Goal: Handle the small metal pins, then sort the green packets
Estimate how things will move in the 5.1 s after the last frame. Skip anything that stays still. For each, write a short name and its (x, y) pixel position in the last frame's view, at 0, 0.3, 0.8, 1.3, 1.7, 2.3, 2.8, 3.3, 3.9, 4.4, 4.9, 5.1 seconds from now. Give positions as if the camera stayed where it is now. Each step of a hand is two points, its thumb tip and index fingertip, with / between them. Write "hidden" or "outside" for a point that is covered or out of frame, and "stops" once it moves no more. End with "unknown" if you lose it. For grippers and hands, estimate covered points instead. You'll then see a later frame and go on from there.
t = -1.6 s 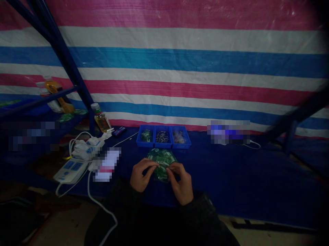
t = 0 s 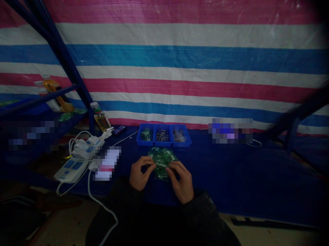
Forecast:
left hand: (155, 164)/(155, 164) (155, 165)/(158, 163) (155, 164)/(157, 165) (155, 165)/(154, 164) (157, 164)/(156, 161) (142, 147)/(142, 142) (152, 155)/(155, 149) (149, 152)/(150, 152) (155, 161)/(158, 161) (160, 166)/(161, 165) (155, 162)/(160, 162) (156, 164)/(160, 163)
right hand: (168, 169)/(166, 168) (169, 168)/(171, 164) (170, 170)/(166, 168) (168, 169)/(168, 169) (169, 169)/(167, 170) (165, 170)/(164, 176) (165, 169)/(164, 175) (168, 167)/(166, 167) (170, 167)/(168, 165) (171, 167)/(167, 167) (172, 168)/(168, 164) (171, 168)/(167, 163)

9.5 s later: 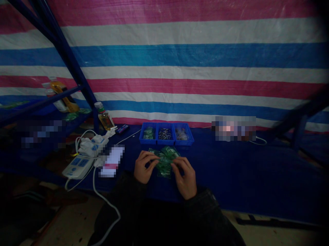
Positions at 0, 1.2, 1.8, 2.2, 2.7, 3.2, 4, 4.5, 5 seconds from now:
right hand: (174, 164)/(171, 165) (172, 165)/(169, 164) (174, 165)/(170, 161) (171, 165)/(169, 166) (173, 165)/(175, 160) (172, 165)/(169, 164) (173, 166)/(170, 162) (173, 165)/(173, 162) (173, 165)/(169, 164)

